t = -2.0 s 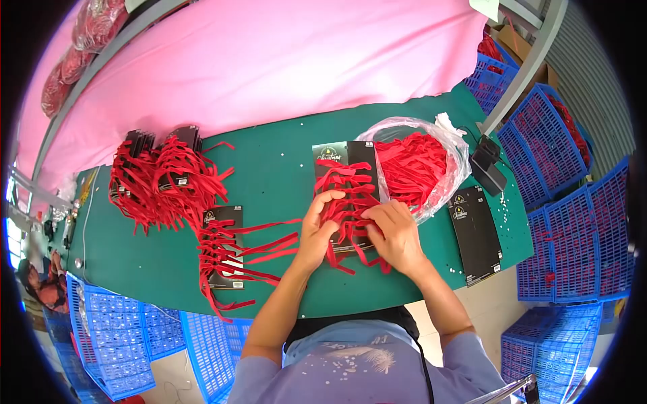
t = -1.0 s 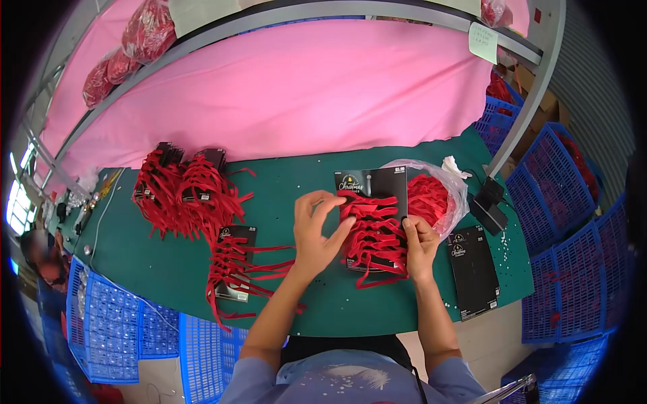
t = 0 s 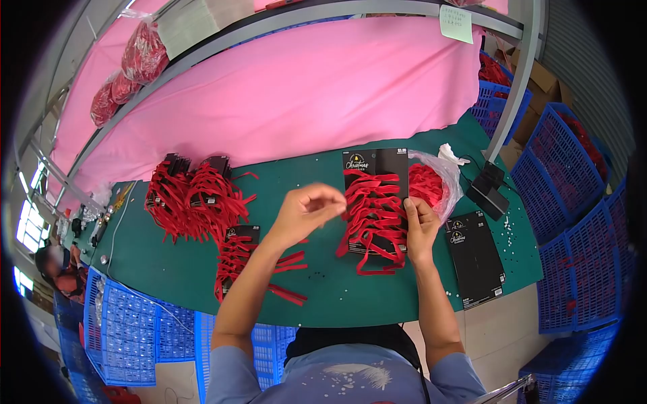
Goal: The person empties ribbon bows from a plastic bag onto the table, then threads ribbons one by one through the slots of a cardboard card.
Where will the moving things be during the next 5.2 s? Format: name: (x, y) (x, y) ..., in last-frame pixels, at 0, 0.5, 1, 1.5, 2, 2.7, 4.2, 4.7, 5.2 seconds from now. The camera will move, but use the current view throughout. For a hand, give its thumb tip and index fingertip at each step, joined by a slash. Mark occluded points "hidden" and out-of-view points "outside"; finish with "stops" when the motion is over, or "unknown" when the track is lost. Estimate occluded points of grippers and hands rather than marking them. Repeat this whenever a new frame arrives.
black card filled with red bows: (375, 205) (369, 210) (389, 198) (383, 202) (386, 201) (382, 199) (245, 261) (234, 273) (238, 260)
left hand: (341, 211)/(344, 202) (355, 205)/(349, 203) (311, 238)/(313, 226) (355, 203)/(349, 194) (346, 192)/(344, 192) (375, 231)/(347, 187) (223, 269)/(218, 253) (221, 265)/(212, 247) (366, 250)/(370, 242)
right hand: (407, 201)/(402, 201) (402, 204)/(396, 203) (421, 198)/(416, 197) (414, 200)/(409, 199) (414, 202)/(411, 201) (414, 202)/(409, 201) (287, 331)/(287, 327) (434, 259)/(443, 250) (457, 270)/(481, 254)

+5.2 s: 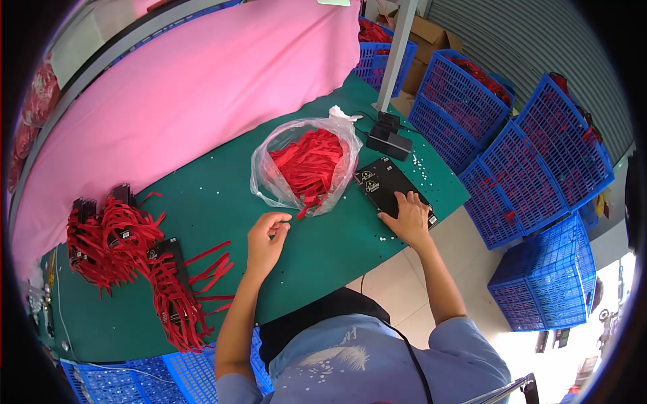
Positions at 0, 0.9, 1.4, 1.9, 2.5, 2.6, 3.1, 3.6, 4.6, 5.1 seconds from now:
black cardboard card: (394, 195) (284, 247) (290, 246) stops
clear plastic bag: (305, 167) (305, 167) (305, 167) (305, 167) (303, 151) (304, 148) (299, 146) (256, 146) (234, 145) (234, 145)
large bunch of red ribbon bows: (308, 165) (308, 165) (304, 146) (305, 147) (310, 133) (309, 127) (306, 102) (322, 98) (326, 155) (326, 155)
small bunch of red ribbon bows: hidden hidden hidden hidden hidden hidden hidden (266, 138) (275, 144) (267, 113)
left hand: (285, 225)/(287, 217) (269, 226)/(262, 213) (272, 228)/(265, 213) (267, 224)/(240, 200) (313, 188)/(310, 164) (315, 183)/(311, 162) (317, 181)/(317, 164) (273, 170)/(266, 155) (271, 153)/(264, 138) (259, 98)/(269, 100)
right hand: (382, 216)/(399, 193) (311, 177)/(290, 150) (316, 167)/(286, 140) (307, 145)/(292, 136) (326, 135)/(308, 126) (322, 131)/(305, 119) (318, 99)/(302, 91) (330, 85)/(320, 86) (282, 133)/(278, 127) (255, 111)/(258, 106)

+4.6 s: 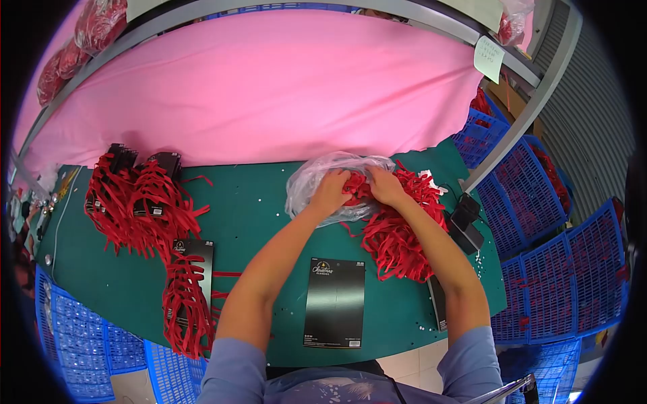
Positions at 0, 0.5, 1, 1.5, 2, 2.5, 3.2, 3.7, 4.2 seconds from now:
clear plastic bag: (336, 188) (336, 188) (340, 194) (282, 163) (267, 247) (330, 252) (332, 323) (334, 349) hidden
small bunch of red ribbon bows: (357, 187) (373, 163) (388, 213) hidden hidden hidden hidden hidden hidden
left hand: (350, 196)/(349, 176) (372, 144)/(379, 147) (299, 186)/(291, 162) (229, 154)/(228, 140) (261, 213)/(268, 194) (275, 232)/(289, 200) (326, 223)/(356, 235) (333, 252)/(370, 257) (303, 242)/(321, 261)
right hand: (369, 179)/(365, 169) (364, 158)/(364, 148) (391, 241)/(378, 202) (329, 160)/(338, 144) (283, 239)/(266, 193) (333, 215)/(331, 197) (299, 312)/(310, 279) (339, 290)/(339, 260) (315, 280)/(317, 242)

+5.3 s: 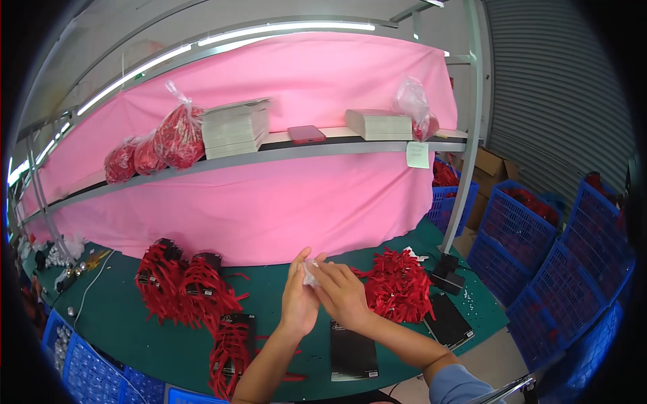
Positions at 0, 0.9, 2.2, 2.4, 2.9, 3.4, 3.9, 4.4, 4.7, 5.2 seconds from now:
clear plastic bag: (310, 275) (302, 294) (261, 377) outside (237, 372) (219, 362) (201, 353) hidden hidden hidden
left hand: (299, 264)/(308, 249) (302, 289)/(305, 281) (257, 394)/(240, 378) outside (232, 379)/(227, 376) (245, 378)/(242, 375) (239, 375)/(238, 372) (248, 381)/(246, 378) outside/(234, 398) (296, 387)/(295, 375)
right hand: (319, 285)/(314, 266) (312, 308)/(307, 288) (268, 392)/(249, 382) outside outside/(267, 401) (287, 402)/(274, 402) (285, 402)/outside (287, 402)/(274, 403) outside (365, 355)/(370, 337)

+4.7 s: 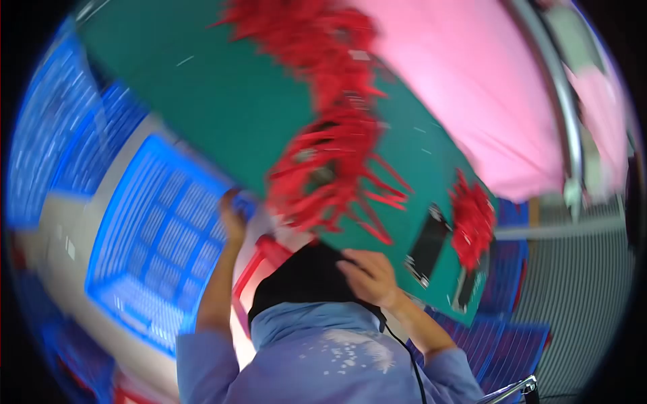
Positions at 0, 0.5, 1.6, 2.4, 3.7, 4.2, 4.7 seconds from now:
black cardboard card: (428, 245) (428, 245) (437, 245) (432, 231) (438, 235) (439, 224) (445, 225)
red ribbon bow: hidden hidden hidden hidden (461, 235) (462, 222) (464, 219)
left hand: (239, 209)/(236, 193) (416, 270)/(433, 258) (457, 230)/(450, 230) (450, 213)/(452, 199) (454, 221)/(452, 223) (452, 215)/(461, 200) (456, 218)/(466, 202)
right hand: (352, 274)/(342, 264) (445, 266)/(463, 256) (476, 239)/(469, 234) (478, 238)/(483, 231) (465, 244)/(472, 248) (461, 232)/(461, 235) (466, 226)/(463, 233)

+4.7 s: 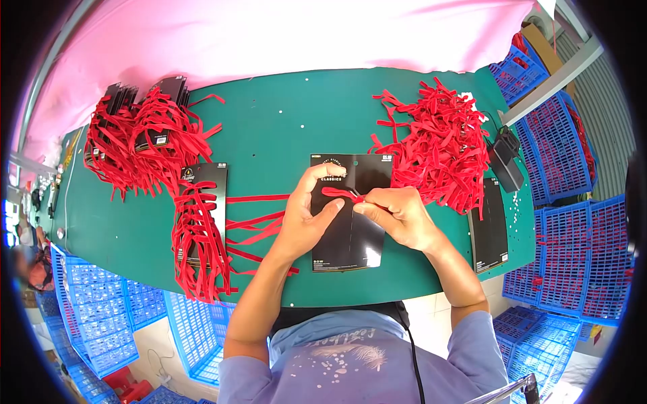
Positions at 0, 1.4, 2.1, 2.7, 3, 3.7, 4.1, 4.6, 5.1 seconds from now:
black cardboard card: (349, 213) (348, 225) (348, 231) (332, 186) (317, 188) (318, 221) (345, 217) (361, 226) (344, 203)
red ribbon bow: (355, 198) (360, 205) (355, 205) (319, 157) (314, 152) (322, 184) (347, 182) (365, 193) (341, 169)
red ribbon bow: hidden hidden hidden hidden hidden (396, 187) (364, 203) (371, 209) (374, 211)
left hand: (343, 204)/(341, 172) (344, 218)/(352, 191) (350, 227)/(355, 179) (314, 180)/(296, 142) (308, 168)/(293, 140) (308, 189)/(317, 191) (338, 193)/(345, 193) (354, 210)/(355, 207) (335, 191)/(336, 184)
right hand: (360, 208)/(373, 213) (369, 214)/(384, 230) (361, 209)/(374, 225) (390, 252)/(381, 247) (383, 269)/(385, 271) (397, 187)/(402, 182) (374, 212)/(376, 197) (373, 222)/(382, 206) (383, 227)/(398, 219)

